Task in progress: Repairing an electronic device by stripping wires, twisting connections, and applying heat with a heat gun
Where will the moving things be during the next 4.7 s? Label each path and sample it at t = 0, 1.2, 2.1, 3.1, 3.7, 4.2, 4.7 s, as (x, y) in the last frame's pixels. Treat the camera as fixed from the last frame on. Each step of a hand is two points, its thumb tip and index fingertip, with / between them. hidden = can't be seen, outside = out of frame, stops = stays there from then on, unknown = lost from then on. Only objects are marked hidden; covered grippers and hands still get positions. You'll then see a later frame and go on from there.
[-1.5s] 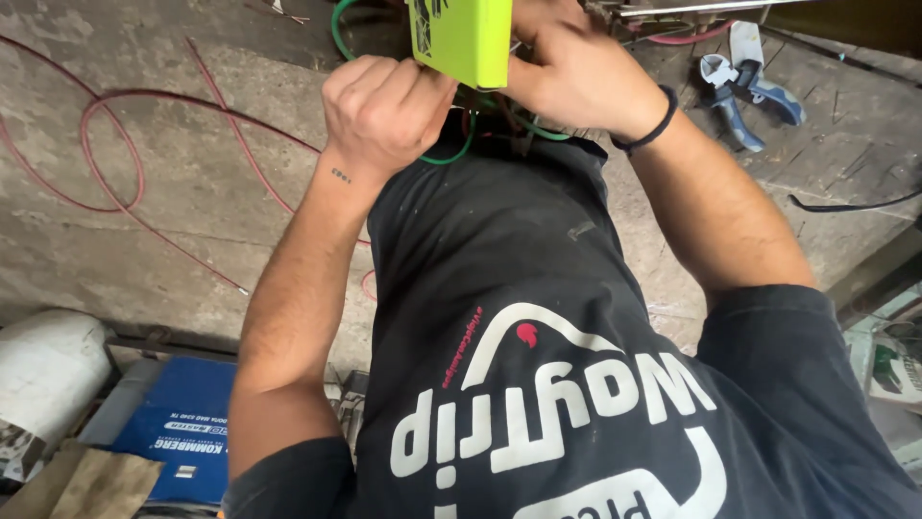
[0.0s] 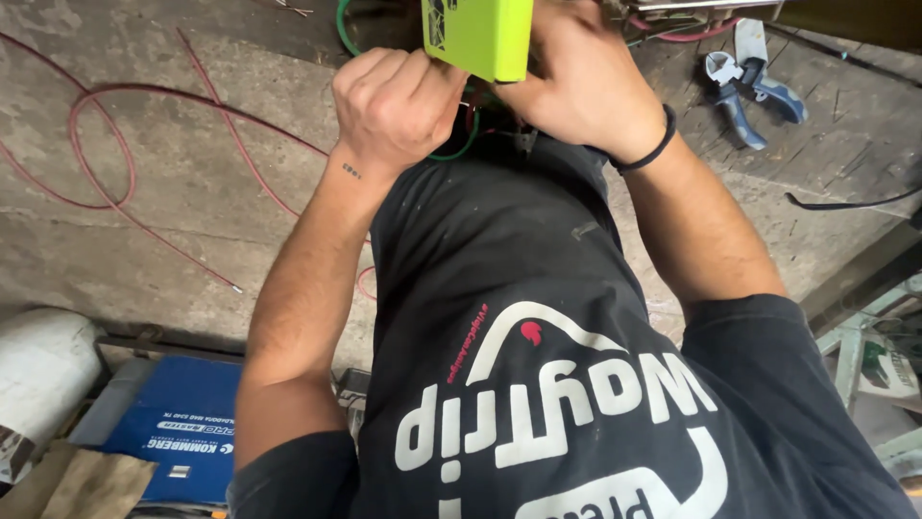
left hand: (462, 58)/(431, 104) (452, 63)/(441, 92) (456, 70)/(431, 97) (454, 69)/(434, 92) (455, 63)/(447, 80) stops
right hand: (501, 73)/(513, 50) (503, 59)/(511, 64) (509, 58)/(509, 49) (500, 61)/(499, 47) (535, 39)/(507, 36) (528, 44)/(508, 42) (494, 65)/(493, 43)

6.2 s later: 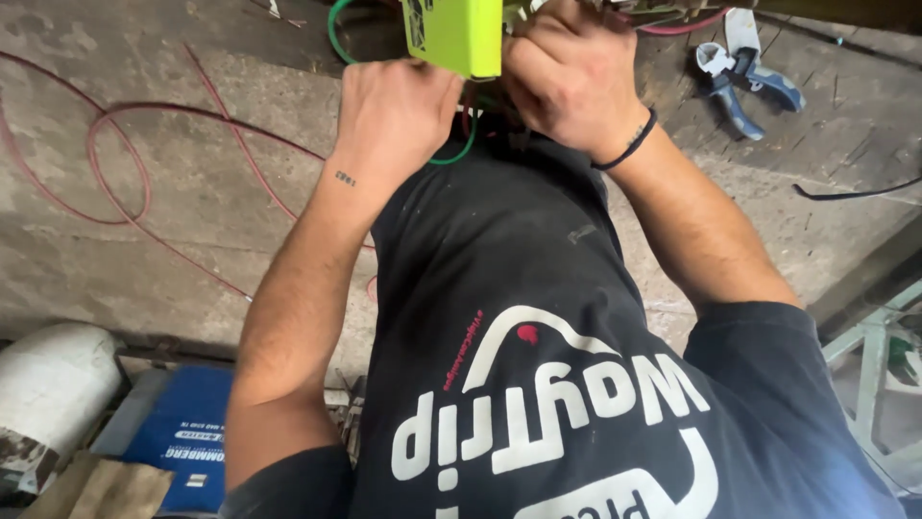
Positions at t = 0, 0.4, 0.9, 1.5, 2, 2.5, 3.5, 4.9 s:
left hand: (454, 72)/(432, 85) (463, 64)/(434, 79) (461, 78)/(438, 90) (455, 69)/(442, 86) (452, 72)/(430, 94) (462, 69)/(424, 105) (468, 73)/(439, 91) (460, 54)/(435, 86)
right hand: (508, 45)/(525, 61) (520, 53)/(524, 61) (503, 55)/(506, 36) (514, 44)/(516, 40) (489, 75)/(494, 45) (507, 49)/(509, 53) (505, 61)/(500, 39) (502, 59)/(517, 61)

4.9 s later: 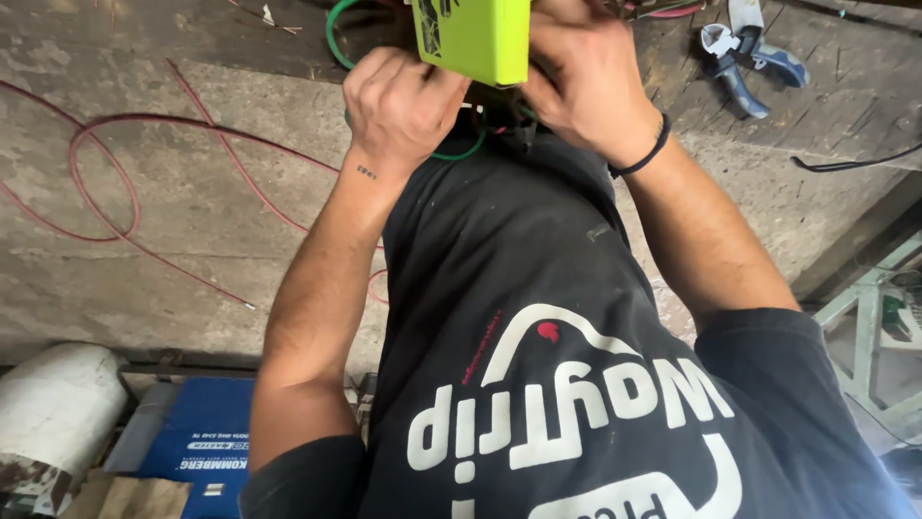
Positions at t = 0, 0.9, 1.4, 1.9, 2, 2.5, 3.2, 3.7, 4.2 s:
bundle of red and green wires with switch: (490, 118) (487, 119) (476, 118) (503, 127) (507, 126) (503, 129) (536, 137) (541, 150) (545, 161)
left hand: (466, 56)/(440, 90) (473, 66)/(428, 106) (460, 63)/(432, 102) (452, 89)/(457, 87) (439, 102)/(444, 93) (461, 75)/(475, 111) (447, 137)/(456, 121) (498, 66)/(497, 42) (498, 52)/(496, 36)
right hand: (509, 57)/(523, 59) (508, 50)/(536, 68) (532, 54)/(528, 63) (527, 75)/(527, 43) (542, 75)/(541, 47) (529, 128)/(521, 116) (552, 149)/(547, 134) (524, 64)/(537, 55) (518, 48)/(540, 66)

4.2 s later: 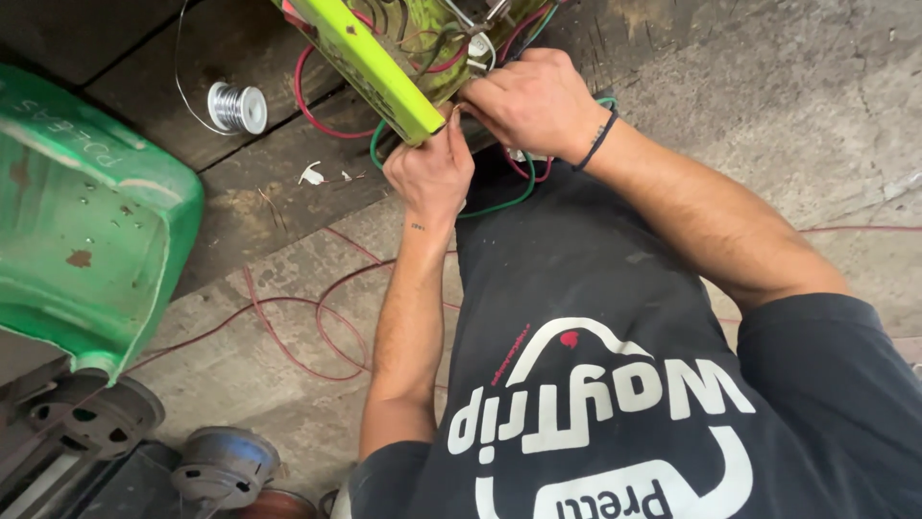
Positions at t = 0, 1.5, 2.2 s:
bundle of red and green wires with switch: (519, 161) (508, 142) (532, 116)
left hand: (453, 114)/(447, 105) (464, 134)/(461, 99) (360, 206)/(388, 206)
right hand: (459, 103)/(484, 101) (550, 174)/(547, 164) (717, 116)/(719, 97)

